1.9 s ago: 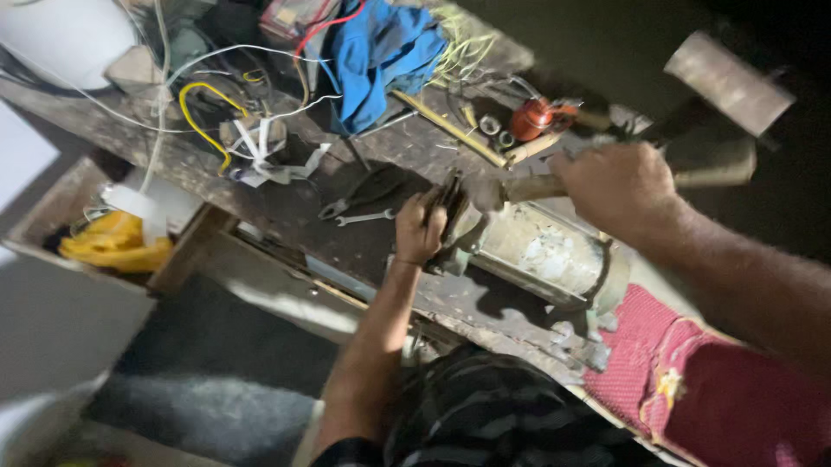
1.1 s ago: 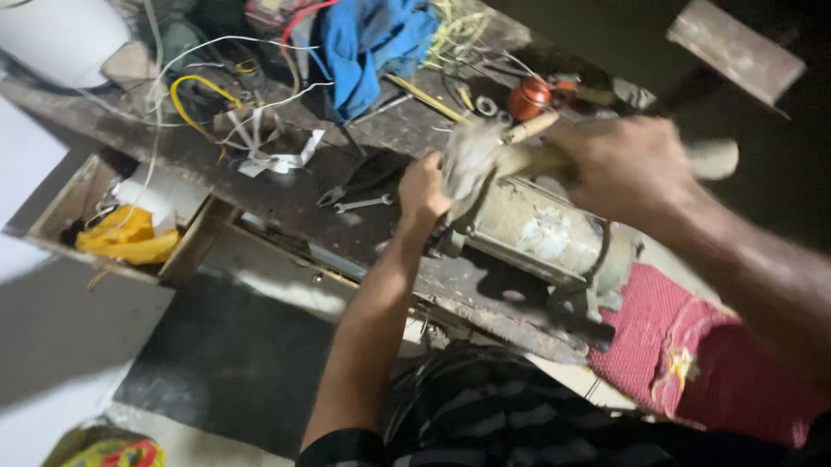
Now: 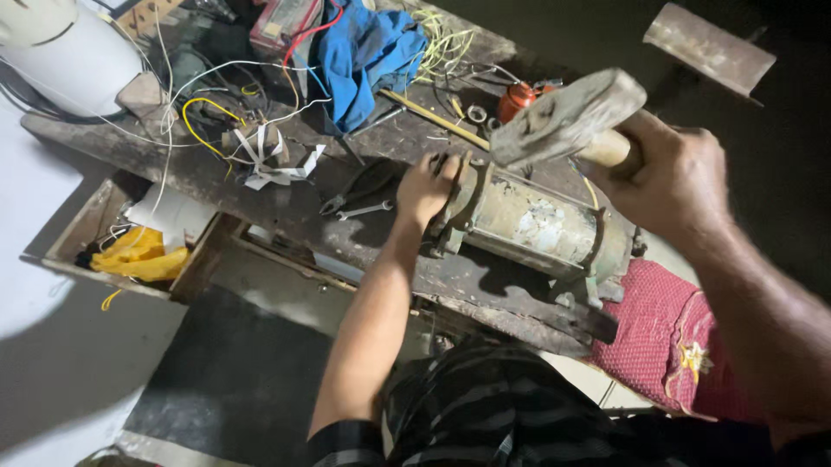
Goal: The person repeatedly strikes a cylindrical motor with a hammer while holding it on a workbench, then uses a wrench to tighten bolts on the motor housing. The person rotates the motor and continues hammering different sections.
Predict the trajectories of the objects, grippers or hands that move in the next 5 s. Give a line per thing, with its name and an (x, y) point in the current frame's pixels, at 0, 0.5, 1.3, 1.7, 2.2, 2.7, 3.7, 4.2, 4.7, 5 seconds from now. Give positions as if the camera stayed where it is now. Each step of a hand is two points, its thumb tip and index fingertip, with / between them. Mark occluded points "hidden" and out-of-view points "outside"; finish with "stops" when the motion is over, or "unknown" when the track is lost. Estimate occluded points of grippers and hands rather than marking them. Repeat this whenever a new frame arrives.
wooden-handled hammer: (591, 136) (555, 147) (680, 239) (588, 357) (654, 306) (640, 308) hidden hidden hidden hidden
left hand: (456, 160)/(439, 158) (456, 162)/(449, 161) (449, 194)/(439, 173) (460, 184)/(450, 165) (475, 163)/(461, 165) (462, 177)/(452, 173) (442, 189)/(439, 165) (455, 162)/(444, 157) (451, 164)/(433, 162) (455, 162)/(442, 164)
right hand: (591, 165)/(610, 135) (574, 167)/(572, 148) (635, 287)/(653, 284) (562, 389)/(580, 380) (621, 338)/(633, 333) (607, 263)/(613, 253) (594, 216)/(597, 214) stops

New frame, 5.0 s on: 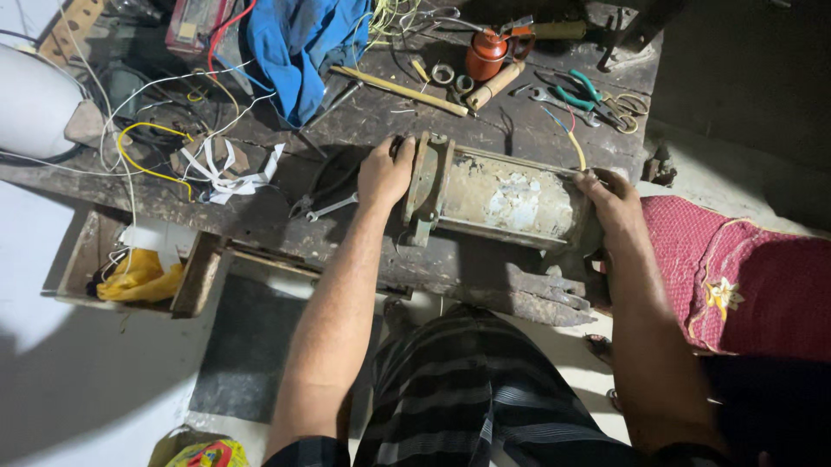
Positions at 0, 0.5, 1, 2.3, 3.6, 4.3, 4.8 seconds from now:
wooden-handled hammer: hidden (662, 277) (662, 277) (662, 277) (642, 127) (399, 113) (381, 121)
cylindrical motor: (497, 198) (507, 204) (511, 221) (483, 153) (476, 140) (474, 158) (464, 165)
left hand: (410, 140)/(402, 142) (407, 167)/(391, 153) (408, 221)/(384, 202) (378, 143)/(360, 146) (367, 147)/(360, 134) (410, 149)/(390, 129) (389, 142)/(381, 134)
right hand: (582, 177)/(586, 172) (565, 264)/(621, 233) (590, 261)/(610, 251) (560, 84)/(571, 79) (602, 174)/(626, 146) (393, 132)/(392, 124) (378, 142)/(381, 132)

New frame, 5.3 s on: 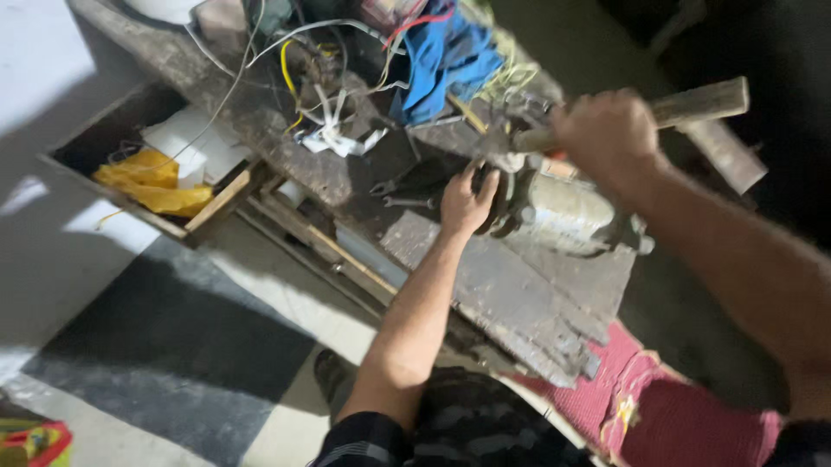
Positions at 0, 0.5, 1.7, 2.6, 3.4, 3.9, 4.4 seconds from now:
wooden-handled hammer: (604, 125) (697, 266) (621, 313) (614, 255) (665, 269) (647, 315) (571, 314)
cylindrical motor: (561, 214) (570, 217) (525, 221) (519, 219) (532, 224) (531, 222) (543, 224)
left hand: (500, 175)/(486, 160) (495, 169)/(483, 164) (470, 174)/(466, 172) (455, 184)/(446, 179) (479, 178)/(470, 180) (475, 176)/(468, 177) (484, 179)/(474, 177)
right hand: (591, 137)/(596, 124) (674, 282)/(702, 290) (650, 338)/(664, 325) (657, 289)/(668, 282) (685, 284)/(687, 278) (675, 325)/(678, 324) (618, 331)/(632, 328)

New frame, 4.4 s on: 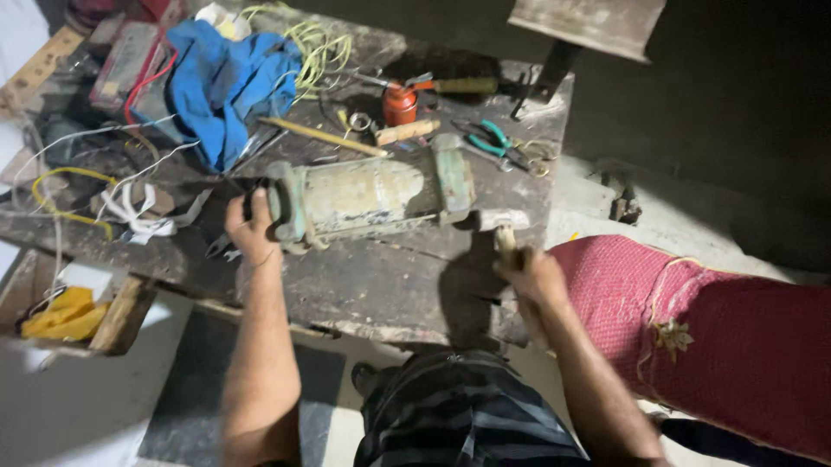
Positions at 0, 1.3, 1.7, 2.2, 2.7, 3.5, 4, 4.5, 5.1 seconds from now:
wooden-handled hammer: (509, 253) (503, 276) stops
cylindrical motor: (367, 197) (380, 261) (380, 264) (382, 264) (390, 273) (398, 252) (361, 242) (349, 256) (368, 278)
left hand: (260, 196)/(259, 197) (276, 293)/(261, 272) (273, 280)/(261, 261) (276, 253)/(277, 253) (275, 260)/(272, 251) (304, 194)/(308, 184) (251, 285)/(228, 263) (252, 329)/(229, 311) (305, 373)/(259, 358)
right hand: (499, 262)/(522, 250) (454, 291)/(465, 293) (451, 208)/(463, 203) (458, 219)/(459, 210) (470, 210)/(454, 222) (500, 252)/(496, 236) (471, 193)/(459, 172) (456, 189)/(444, 175) (455, 192)/(449, 184)

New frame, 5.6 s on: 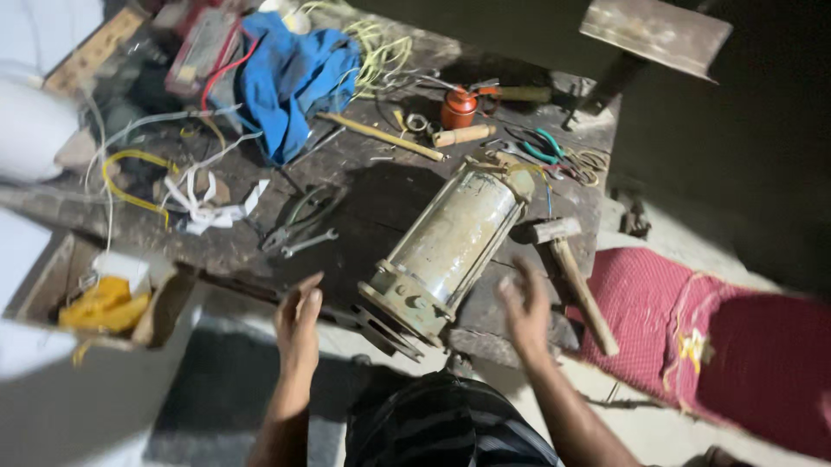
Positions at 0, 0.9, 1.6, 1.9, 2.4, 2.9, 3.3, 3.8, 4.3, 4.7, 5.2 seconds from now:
cylindrical motor: (452, 244) (476, 228) (482, 222) (485, 230) (458, 222) (408, 223) (411, 213) (419, 207) (426, 209) (420, 208) (417, 210)
left hand: (314, 297)/(317, 282) (423, 254)/(437, 242) (510, 126)/(521, 126) (519, 143)/(533, 152) (443, 133)/(455, 136) (338, 154)/(348, 147) (415, 248)/(433, 196) (418, 262)/(477, 207) stops
right hand: (503, 282)/(518, 259) (478, 293)/(505, 259) (478, 299)/(517, 294) (483, 304)/(524, 306) (497, 301)/(535, 292) (506, 284)/(520, 266) (497, 267)/(518, 262) (500, 273)/(516, 265) (525, 258)/(537, 258) (516, 256)/(521, 254) (498, 275)/(521, 277)

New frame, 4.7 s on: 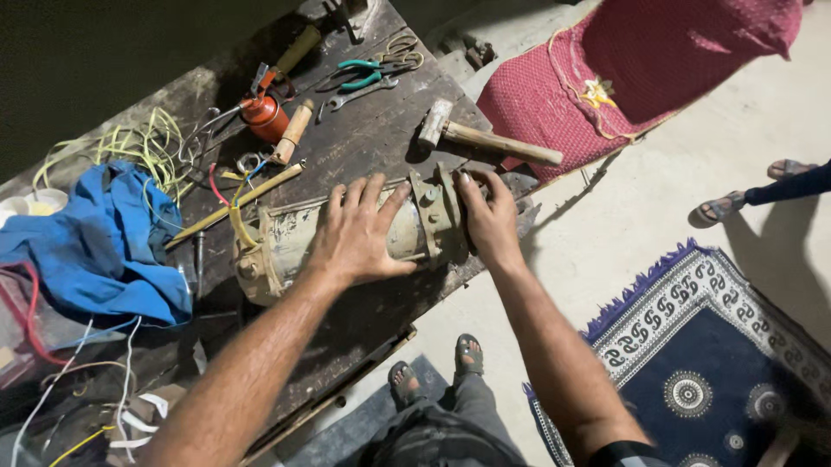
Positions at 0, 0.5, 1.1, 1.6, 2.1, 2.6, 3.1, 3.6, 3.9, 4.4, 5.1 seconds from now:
cylindrical motor: (357, 233) (356, 237) (361, 234) (358, 234) (365, 237) (372, 244) (364, 241) (352, 252) stops
small silver wrench: (290, 349) (290, 349) (290, 349) (290, 349) (290, 349) (290, 349) (291, 330) (331, 335) (407, 302) (386, 182) (399, 177)
left hand: (411, 269)/(402, 183) (410, 271)/(399, 188) (413, 270)/(402, 187) (415, 268)/(403, 185) (418, 269)/(406, 193) (328, 413)/(314, 412) (287, 360)/(281, 345) (324, 355)/(323, 342) (379, 327)/(383, 313) (381, 184)/(375, 187) (393, 175)/(382, 184)
right hand: (467, 181)/(464, 176) (469, 209)/(480, 191) (479, 222)/(489, 203) (463, 171)/(466, 168) (479, 216)/(488, 200) (479, 199)/(486, 174) (479, 198)/(490, 168) (488, 237)/(501, 230) (393, 311)/(388, 286) (428, 130)/(433, 112) (410, 128)/(416, 117)

